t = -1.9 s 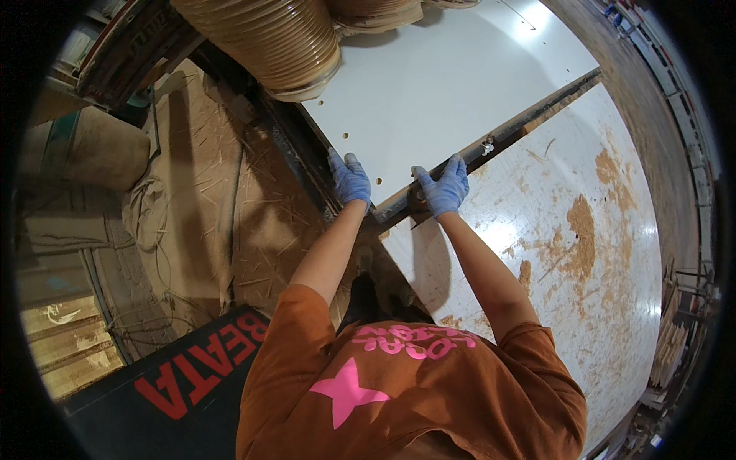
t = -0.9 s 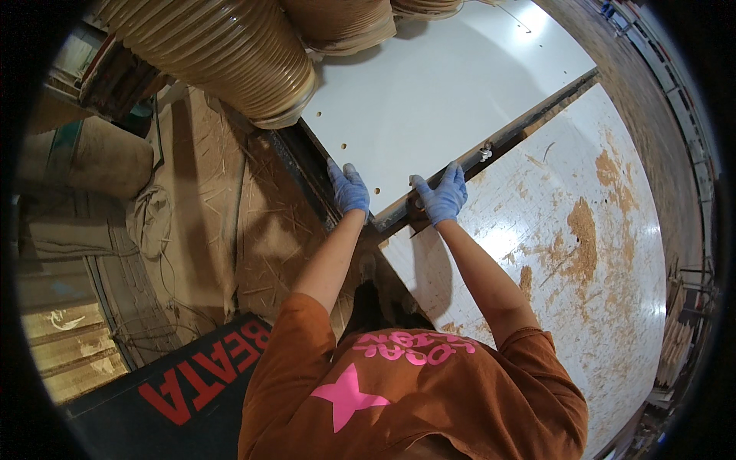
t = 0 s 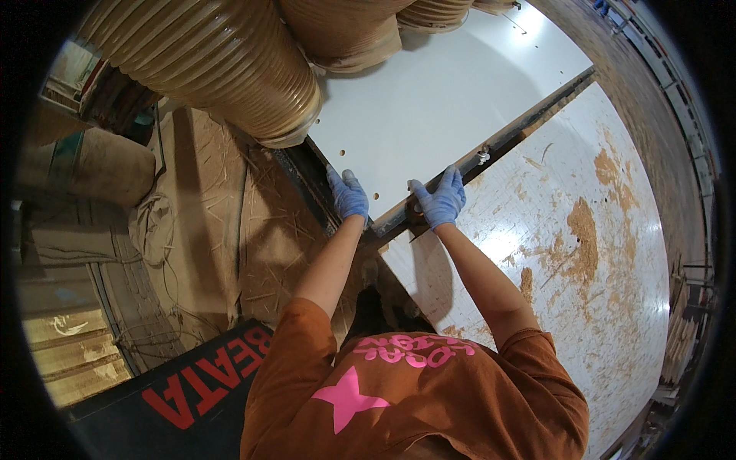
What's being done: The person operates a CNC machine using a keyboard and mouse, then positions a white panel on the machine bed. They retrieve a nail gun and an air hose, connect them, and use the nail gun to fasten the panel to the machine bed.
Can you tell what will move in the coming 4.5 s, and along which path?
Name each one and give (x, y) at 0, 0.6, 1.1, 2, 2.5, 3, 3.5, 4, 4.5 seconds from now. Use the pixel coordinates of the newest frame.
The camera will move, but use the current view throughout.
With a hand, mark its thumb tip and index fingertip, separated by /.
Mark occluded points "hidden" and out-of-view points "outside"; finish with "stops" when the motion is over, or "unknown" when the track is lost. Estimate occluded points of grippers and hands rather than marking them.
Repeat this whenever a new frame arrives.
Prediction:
left hand: (346, 170)/(327, 167) (344, 172)/(327, 168) (344, 172)/(326, 165) (346, 169)/(327, 169) (358, 173)/(341, 176) stops

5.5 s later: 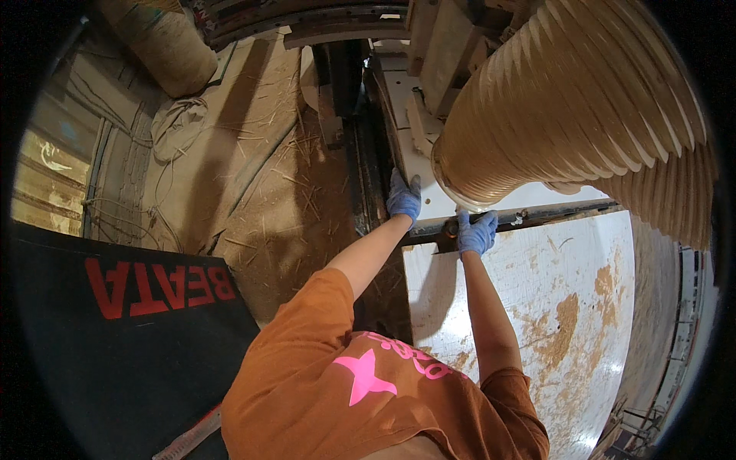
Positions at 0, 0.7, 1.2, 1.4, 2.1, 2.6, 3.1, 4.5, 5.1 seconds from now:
left hand: (417, 176)/(393, 169) (417, 178)/(394, 169) (416, 178)/(394, 170) (416, 178)/(393, 169) (415, 176)/(390, 167) (414, 176)/(391, 165) (412, 175)/(389, 164) (400, 226)/(376, 211) (424, 176)/(389, 173)
right hand: (459, 211)/(495, 211) (458, 209)/(495, 212) (458, 209)/(495, 213) (458, 209)/(495, 213) (456, 210)/(493, 215) (456, 210)/(492, 215) (450, 213)/(487, 214) (429, 214)/(440, 192) (427, 221)/(440, 200)

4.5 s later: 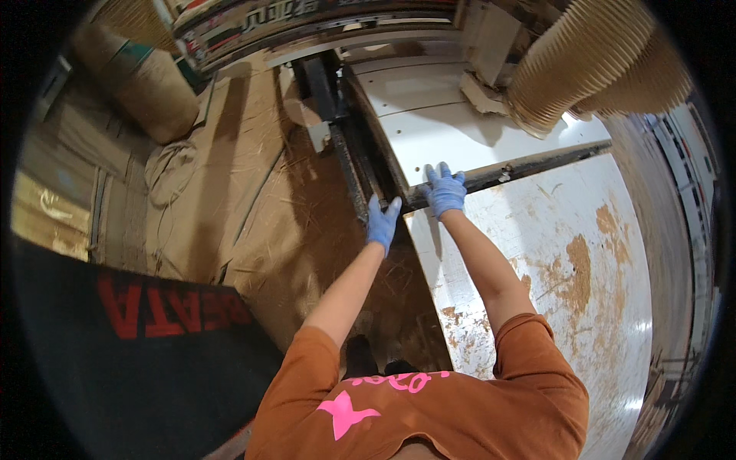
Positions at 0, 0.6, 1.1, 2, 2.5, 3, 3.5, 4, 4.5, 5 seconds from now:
left hand: (398, 200)/(375, 195) (411, 156)/(380, 162) stops

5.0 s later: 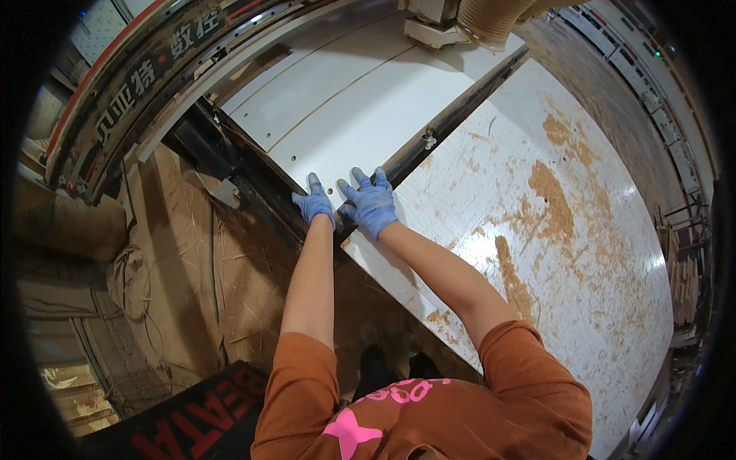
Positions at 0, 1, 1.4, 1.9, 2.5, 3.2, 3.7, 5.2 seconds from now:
left hand: (313, 172)/(292, 194) (317, 173)/(293, 193) (315, 173)/(292, 193) (317, 173)/(294, 193) (319, 172)/(296, 193) (317, 173)/(294, 193) (318, 172)/(295, 193) outside
right hand: (345, 208)/(342, 182) (349, 207)/(345, 181) (349, 208)/(345, 180) (349, 207)/(346, 181) (353, 205)/(347, 179) (348, 208)/(345, 181) (350, 206)/(346, 179) outside

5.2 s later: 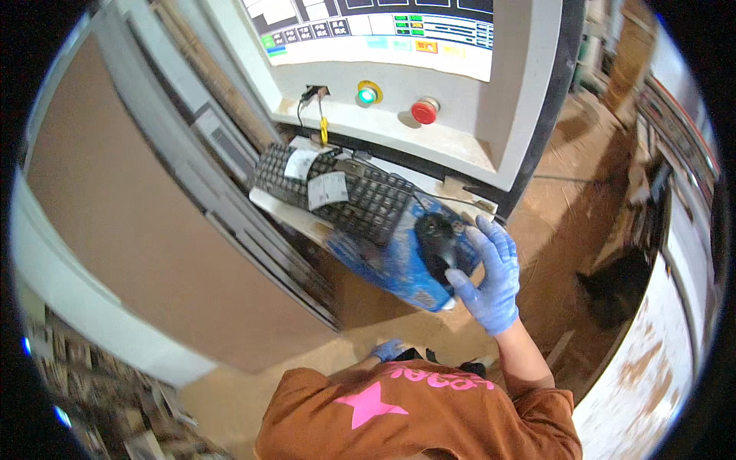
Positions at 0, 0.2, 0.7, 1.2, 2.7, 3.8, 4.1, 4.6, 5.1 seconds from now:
left hand: (405, 348)/(401, 340) (370, 347)/(368, 339) (356, 342)/(355, 336) (349, 344)/(348, 337) (366, 337)/(367, 331) (482, 377)/(487, 371) (454, 404)/(461, 402) (326, 453)/(334, 454) outside
right hand: (453, 271)/(475, 232) (429, 259)/(448, 230) (440, 250)/(448, 227) (444, 248)/(447, 224) (451, 272)/(474, 247) (416, 433)/(413, 430) (353, 422)/(351, 414) (272, 420)/(274, 412) (243, 424)/(246, 418)

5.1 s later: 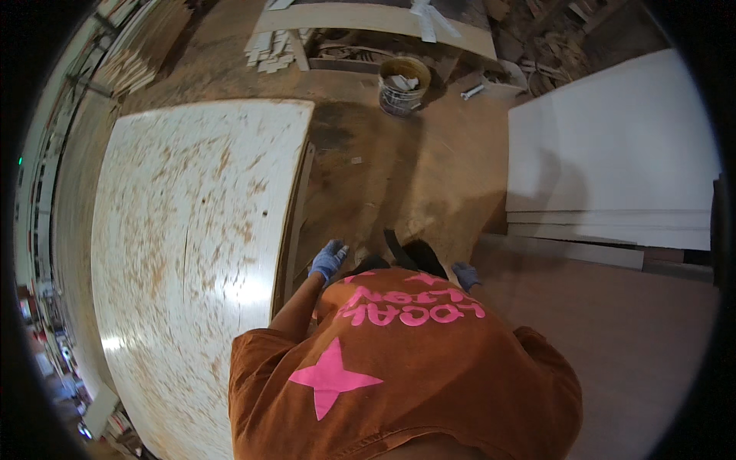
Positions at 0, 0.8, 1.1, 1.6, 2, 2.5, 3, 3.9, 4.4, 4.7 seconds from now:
left hand: (348, 248)/(341, 243) (332, 88)/(326, 86) (298, 76)/(294, 76) (267, 119)/(268, 126) (227, 125)/(230, 131) (174, 96)/(176, 102) (182, 64)/(183, 70) outside outside outside
right hand: (451, 266)/(454, 265) (412, 83)/(414, 85) (377, 64)/(380, 66) (309, 33)/(315, 36) (267, 36)/(273, 39) (251, 46)/(256, 49) (222, 11)/(227, 14) outside outside outside

